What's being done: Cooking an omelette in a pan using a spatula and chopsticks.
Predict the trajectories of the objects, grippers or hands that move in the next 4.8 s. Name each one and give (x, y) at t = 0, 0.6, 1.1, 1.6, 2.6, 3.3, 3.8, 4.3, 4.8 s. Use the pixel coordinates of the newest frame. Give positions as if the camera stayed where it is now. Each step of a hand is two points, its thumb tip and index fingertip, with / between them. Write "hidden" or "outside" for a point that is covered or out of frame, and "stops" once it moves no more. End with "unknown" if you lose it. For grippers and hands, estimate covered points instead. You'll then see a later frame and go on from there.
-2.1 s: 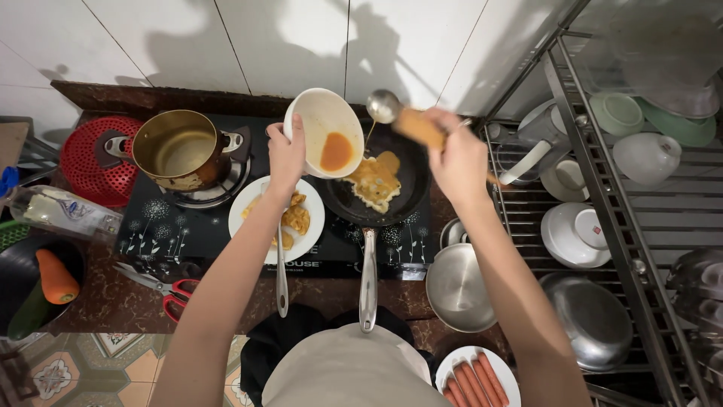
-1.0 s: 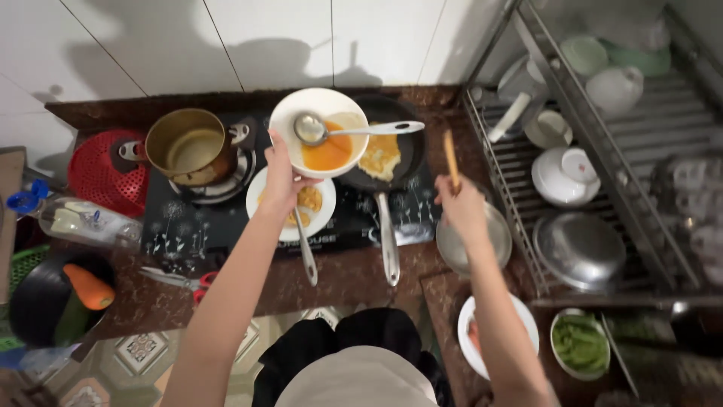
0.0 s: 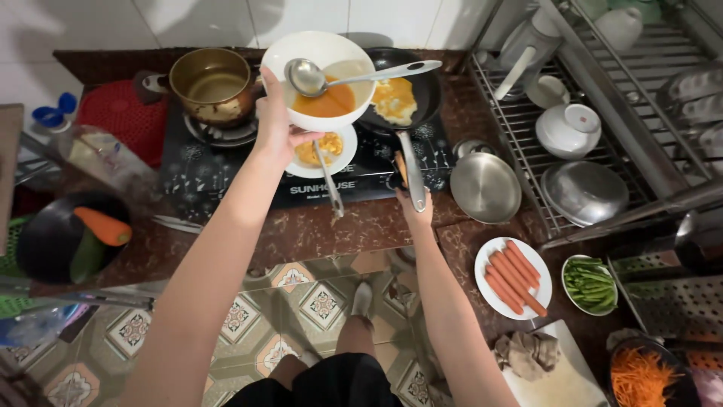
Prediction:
white bowl of beaten egg: (319, 81) (311, 83) (310, 83) (306, 85) (318, 73) (386, 42) (388, 15) (349, 7) (286, 76)
small steel ladle: (356, 77) (349, 80) (350, 80) (347, 80) (357, 71) (411, 30) outside (446, 26) (434, 53)
pair of long wooden chopsticks: (401, 170) (407, 227) (412, 274) (410, 266) (483, 239) (487, 61) outside (501, 40) (475, 78)
left hand: (262, 66)/(298, 86) (252, 73)/(279, 97) (253, 70)/(277, 96) (248, 73)/(275, 96) (262, 60)/(292, 85) (344, 33)/(349, 50) (348, 6)/(347, 22) (299, 20)/(306, 41) (195, 188)/(206, 183)
right hand: (395, 190)/(405, 186) (400, 185)/(408, 185) (399, 187)/(406, 189) (402, 185)/(408, 188) (483, 184)/(485, 181) (456, 33)/(453, 29) outside (493, 36)/(490, 28) (469, 79)/(461, 68)

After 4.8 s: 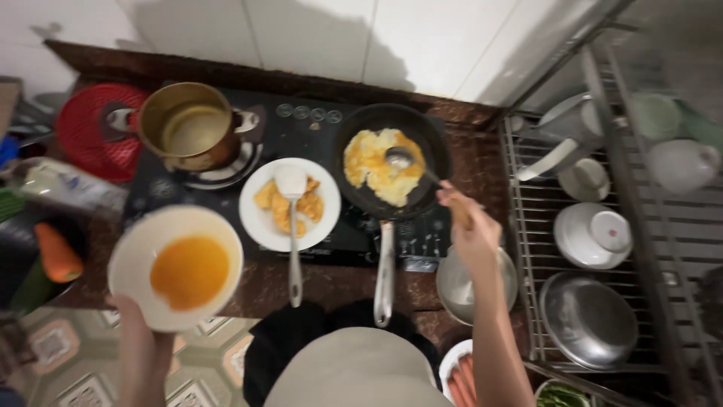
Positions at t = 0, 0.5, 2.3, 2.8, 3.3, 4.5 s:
white bowl of beaten egg: (175, 268) (207, 336) (264, 306) stops
small steel ladle: (423, 170) (423, 182) hidden (504, 220) (492, 164) (479, 147)
pair of long wooden chopsticks: (461, 213) (475, 246) (467, 279) (535, 313) (520, 255) (520, 219)
beige cloth rag: outside outside outside outside (360, 334) (384, 274)
left hand: (113, 295)/(142, 267) (185, 345)/(204, 325) (339, 404)/(345, 393) outside (336, 344)/(354, 331) (369, 260)/(386, 259)
right hand: (456, 210)/(447, 198) (460, 217)/(458, 214) (555, 200)/(556, 208) (584, 242)/(573, 221) (570, 197)/(559, 176) (543, 168)/(535, 156)

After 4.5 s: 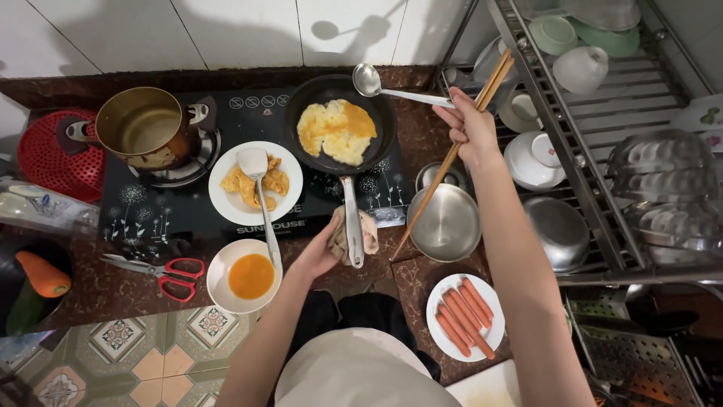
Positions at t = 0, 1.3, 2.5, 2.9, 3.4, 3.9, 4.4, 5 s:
small steel ladle: (404, 94) (409, 96) (389, 189) (394, 197) (397, 195) (398, 196) (396, 200) (423, 176)
pair of long wooden chopsticks: (454, 149) (465, 153) (411, 187) (426, 193) (431, 192) (434, 191) (432, 194) (484, 214)
black frying pan: (340, 125) (342, 156) (343, 204) (343, 212) (345, 205) (343, 202) (341, 205) (355, 185)
beige cloth rag: (354, 234) (348, 238) (394, 275) (397, 286) (390, 280) (380, 277) (379, 284) (387, 278)
left hand: (335, 220)/(352, 218) (344, 244)/(317, 241) (401, 280)/(405, 279) (355, 276)/(401, 270) (385, 291)/(394, 276) (364, 281)/(385, 274) (370, 277)/(380, 280) (378, 278)/(393, 278)
right hand: (460, 98)/(452, 91) (466, 122)/(458, 118) (412, 202)/(412, 192) (424, 204)/(421, 192) (428, 204)/(426, 193) (430, 204)/(427, 192) (429, 208)/(426, 195) (464, 204)/(463, 186)

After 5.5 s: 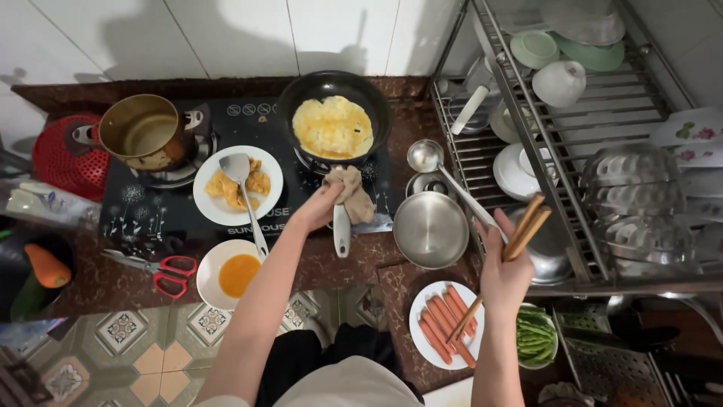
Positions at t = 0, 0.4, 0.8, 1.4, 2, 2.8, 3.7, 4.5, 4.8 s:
small steel ladle: (454, 185) (454, 193) (447, 203) (429, 239) (426, 295) (413, 323) (419, 323) (417, 318) (425, 311)
pair of long wooden chopsticks: (499, 269) (493, 272) (489, 284) (476, 324) (456, 383) outside outside (414, 403) (427, 399)
beige cloth rag: (350, 193) (341, 193) (330, 194) (287, 239) (277, 287) stops
black stove knob: hidden hidden hidden hidden (329, 230) (337, 211) (337, 208) (337, 204) (332, 218)
left hand: (342, 185)/(352, 184) (335, 183)/(346, 183) (329, 184)/(334, 186) (290, 248)/(300, 247) (331, 242)/(326, 257) (346, 211)/(346, 219) (350, 216)/(345, 217) (349, 214)/(345, 215) (337, 237)/(317, 230)
right hand: (494, 231)/(498, 214) (491, 235)/(496, 220) (487, 242)/(488, 228) (473, 284)/(474, 265) (457, 346)/(462, 329) (435, 379)/(442, 365) (440, 379)/(448, 365) (439, 372)/(446, 359) (450, 365)/(455, 352)

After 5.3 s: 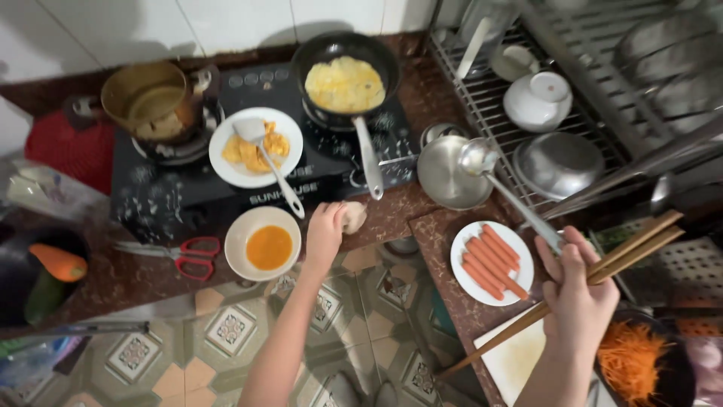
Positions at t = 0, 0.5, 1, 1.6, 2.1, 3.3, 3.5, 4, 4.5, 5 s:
small steel ladle: (511, 197) (561, 137) (527, 26) (483, 15) (451, 32) (398, 95) (389, 84) (399, 62) (439, 16) (385, 37)
pair of long wooden chopsticks: (565, 294) (635, 242) (607, 100) (562, 68) (517, 70) (461, 124) (449, 120) (456, 93) (498, 73) (466, 50)
black frying pan: (345, 77) (345, 77) (345, 77) (354, 76) (359, 73) (357, 78) (358, 78) (354, 75) (351, 54) (356, 74)
beige cloth rag: (350, 216) (381, 164) (374, 145) (378, 156) (390, 151) (386, 159) (386, 160) (383, 154) (381, 124) (379, 151)
left hand: (344, 212)/(343, 209) (403, 105)/(407, 121) (358, 113)/(363, 123) (386, 149)/(369, 156) (390, 150)/(395, 156) (390, 157)/(393, 162) (390, 156)/(393, 160) (387, 151)/(390, 157) (385, 115)/(387, 125) (387, 148)/(389, 153)
right hand: (572, 249)/(569, 235) (638, 194)/(630, 179) (602, 59)/(594, 52) (552, 34)/(545, 29) (500, 44)/(495, 38) (444, 126)/(420, 113) (438, 119)/(413, 104) (443, 86)/(434, 71) (480, 56)/(478, 44) (440, 24)/(432, 25)

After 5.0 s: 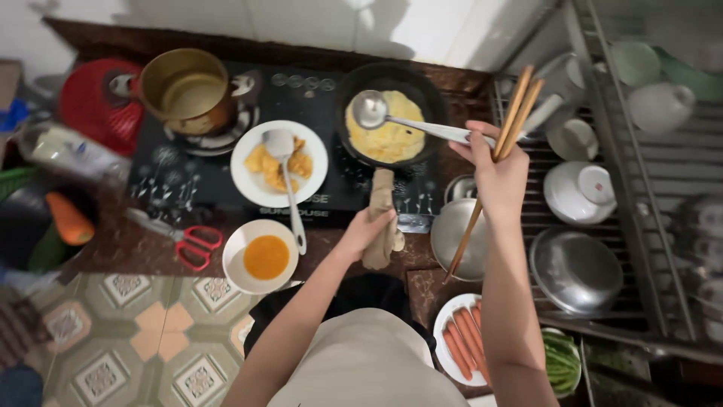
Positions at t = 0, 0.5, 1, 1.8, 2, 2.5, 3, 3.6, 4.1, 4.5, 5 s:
small steel ladle: (416, 124) (246, 250) (238, 263) (247, 189) (296, 131) (428, 115) (427, 113) (370, 114) (370, 122) (370, 121) (377, 119)
pair of long wooden chopsticks: (495, 167) (298, 223) (291, 228) (292, 121) (391, 91) (467, 83) (463, 84) (392, 100) (432, 167) (434, 175) (443, 154)
black frying pan: (389, 116) (367, 107) (364, 115) (370, 115) (362, 124) (374, 119) (377, 118) (377, 119) (377, 118) (376, 117) (371, 120)
beige cloth rag: (382, 220) (369, 191) (367, 201) (364, 220) (363, 221) (371, 222) stops
left hand: (393, 212)/(395, 214) (379, 206)/(382, 206) (379, 215)/(380, 215) stops
right hand: (475, 133)/(469, 127) (244, 243)/(247, 237) (234, 243)/(239, 235) (276, 143)/(273, 144) (341, 84)/(340, 84) (462, 100)/(458, 99) (460, 103)/(456, 101) (400, 114)/(397, 108) (395, 153)/(386, 138) (398, 163)/(386, 145) (416, 126)/(409, 121)

